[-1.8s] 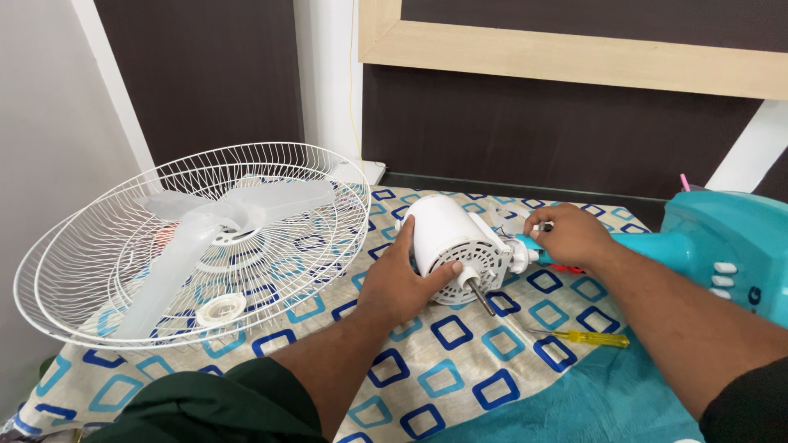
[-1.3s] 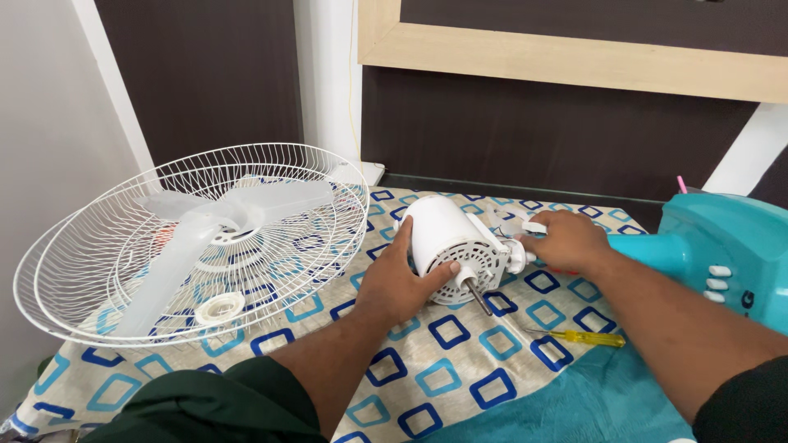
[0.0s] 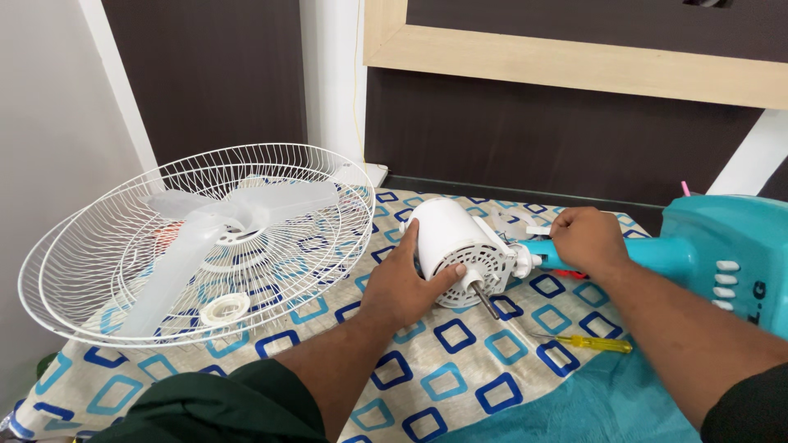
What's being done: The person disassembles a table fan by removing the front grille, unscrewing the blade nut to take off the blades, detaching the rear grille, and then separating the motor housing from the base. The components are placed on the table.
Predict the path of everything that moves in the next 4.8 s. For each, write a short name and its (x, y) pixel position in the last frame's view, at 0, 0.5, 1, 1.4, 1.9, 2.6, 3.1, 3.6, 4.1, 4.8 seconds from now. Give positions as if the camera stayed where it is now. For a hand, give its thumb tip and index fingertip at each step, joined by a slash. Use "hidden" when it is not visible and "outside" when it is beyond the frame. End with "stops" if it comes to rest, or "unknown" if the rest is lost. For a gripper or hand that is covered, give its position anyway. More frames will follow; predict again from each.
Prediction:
left hand: (464, 269)/(409, 227) (463, 270)/(407, 228) (464, 272)/(408, 229) (462, 271)/(407, 229) (461, 265)/(406, 228) (424, 245)/(411, 224) stops
right hand: (559, 230)/(553, 234) (543, 236)/(536, 234) (545, 236)/(536, 231) (532, 230)/(532, 228) (553, 243)/(538, 247) (550, 235)/(541, 226) (548, 241)/(549, 226) (548, 234)/(540, 234) (568, 234)/(552, 239) (559, 215)/(557, 207)

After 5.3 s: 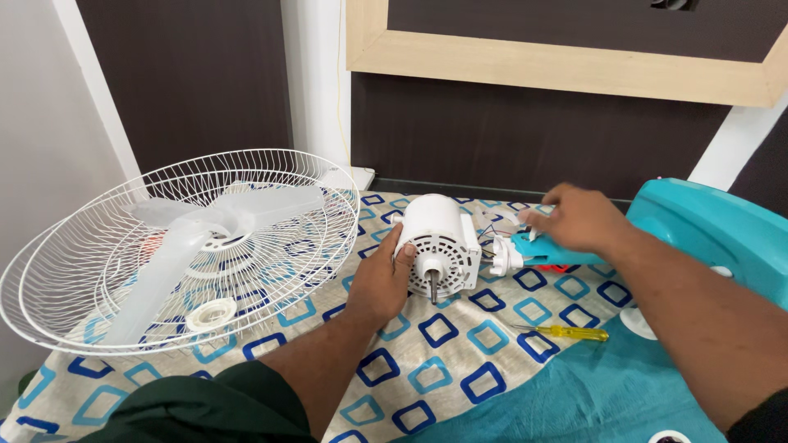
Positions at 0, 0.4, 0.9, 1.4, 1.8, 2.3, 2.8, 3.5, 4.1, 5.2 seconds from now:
right hand: (533, 222)/(546, 213) (556, 205)/(558, 198) (555, 212)/(552, 199) (562, 209)/(556, 209) (528, 235)/(525, 222) (531, 237)/(524, 227) (532, 239)/(526, 229) (533, 240)/(565, 239) (542, 207)/(556, 230) (535, 244)/(545, 195)

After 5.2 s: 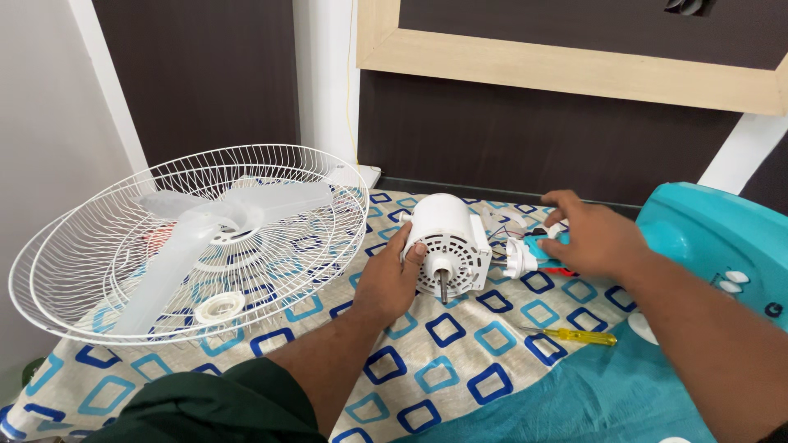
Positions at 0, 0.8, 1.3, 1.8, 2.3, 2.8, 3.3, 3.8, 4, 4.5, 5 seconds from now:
white fan motor housing: (446, 242) (446, 242) (445, 243) (446, 244) (446, 242) (452, 225) stops
small white wing knob: (555, 230) (552, 230) (552, 233) (551, 232) (551, 229) (549, 230) (543, 233) (536, 234) (541, 238) (548, 230) (547, 232)
left hand: (421, 244)/(408, 225) (420, 243)/(407, 225) (421, 244)/(407, 223) (421, 245)/(407, 226) (420, 244)/(406, 223) (417, 234)/(405, 214) (562, 233)/(519, 232) (544, 210)/(546, 203) (545, 244)/(547, 234) (550, 231)/(574, 230) (547, 214)/(534, 201)
right hand: (543, 246)/(555, 198) (545, 250)/(559, 202) (541, 247)/(556, 201) (541, 246)/(553, 202) (566, 219)/(569, 217) (575, 282)/(592, 296) (571, 288)/(583, 307) (573, 290)/(586, 311) stops

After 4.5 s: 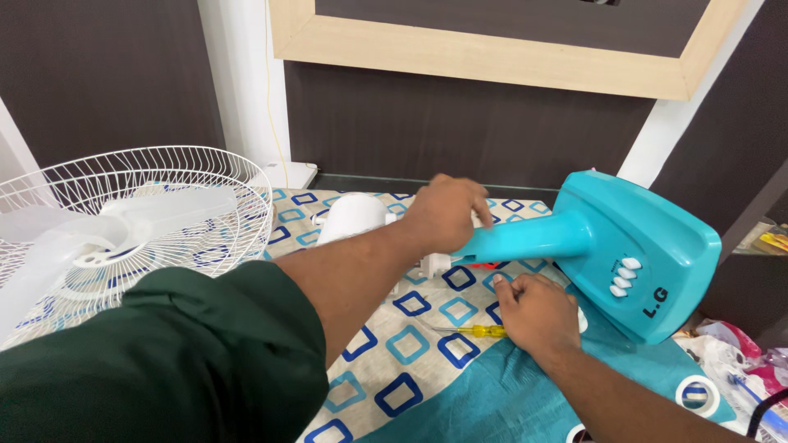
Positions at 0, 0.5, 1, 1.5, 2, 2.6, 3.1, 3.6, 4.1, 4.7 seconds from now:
left hand: (471, 225)/(493, 222) (468, 207)/(456, 194) (472, 224)/(442, 232) (482, 234)/(463, 229) (469, 242)/(473, 226) (476, 229)/(489, 223) (465, 236)/(486, 231) (474, 239)/(481, 240) (475, 234)/(481, 227) (468, 222)/(473, 207)

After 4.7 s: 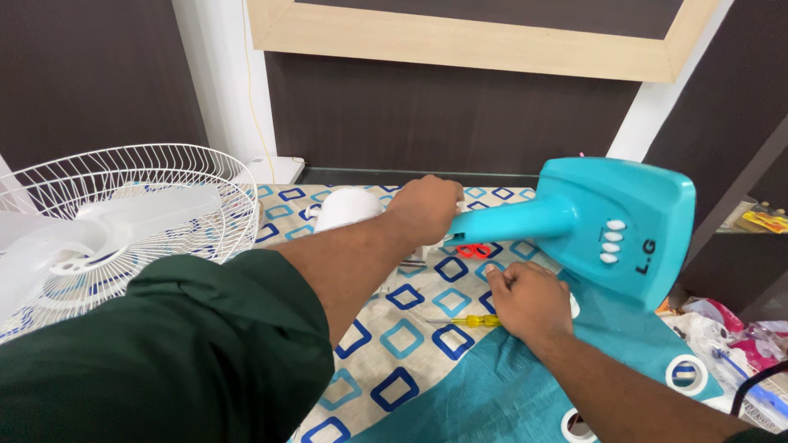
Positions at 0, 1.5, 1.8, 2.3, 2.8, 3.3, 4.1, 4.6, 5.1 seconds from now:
white fan motor housing: (347, 217) (347, 217) (347, 217) (347, 217) (347, 217) (347, 217) (376, 254) (346, 249) (343, 246)
teal fan base with neck: (586, 221) (592, 231) (558, 231) (485, 181) (475, 189) (483, 193) (562, 230) (568, 227) (561, 229)
small white wing knob: (459, 207) hidden hidden (426, 247) (407, 267) (427, 284) (469, 232) (466, 223) (450, 247)
left hand: (453, 212)/(458, 197) (487, 207)/(467, 220) (473, 216)/(448, 237) (424, 223)/(426, 255) (408, 264)/(414, 235) (420, 261)/(400, 247) (408, 250)/(396, 210) (345, 252)/(340, 222) (340, 252)/(336, 224)
right hand: (490, 272)/(503, 292) (512, 258)/(512, 261) (519, 263)/(507, 262) (461, 227)/(433, 230) (442, 252)/(442, 220) (438, 270)/(462, 225) (488, 240)/(496, 227) (485, 231)/(485, 228) (479, 249)/(514, 246)

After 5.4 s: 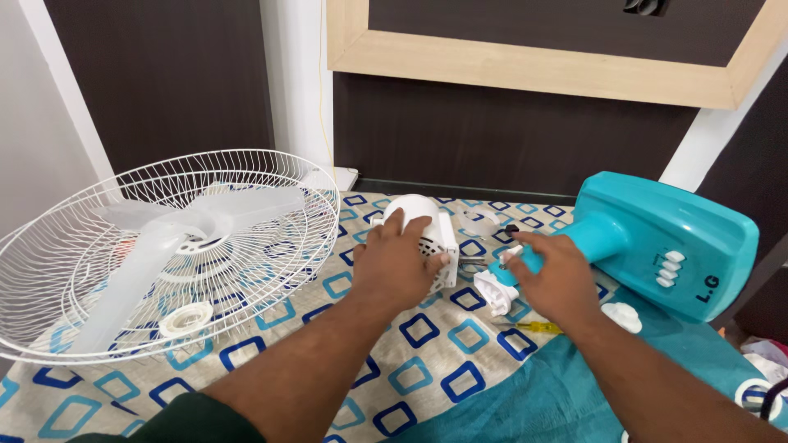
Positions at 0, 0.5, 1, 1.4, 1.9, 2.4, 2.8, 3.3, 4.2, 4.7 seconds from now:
small white wing knob: (511, 253) (512, 253) (512, 252) (509, 245) (512, 245) (511, 247) (520, 244) (523, 235) (523, 236) (512, 247)
left hand: (446, 261)/(425, 219) (530, 323)/(527, 285) (516, 307)/(500, 278) (512, 305)/(496, 275) (505, 302)/(494, 276) stops
right hand: (507, 257)/(516, 234) (495, 262)/(504, 254) (523, 259)/(515, 244) (507, 244)/(508, 238) (503, 258)/(511, 236) (508, 252)/(508, 238) (510, 244)/(521, 234) (512, 243)/(517, 233) (513, 245)/(515, 233) (508, 254)/(508, 234)

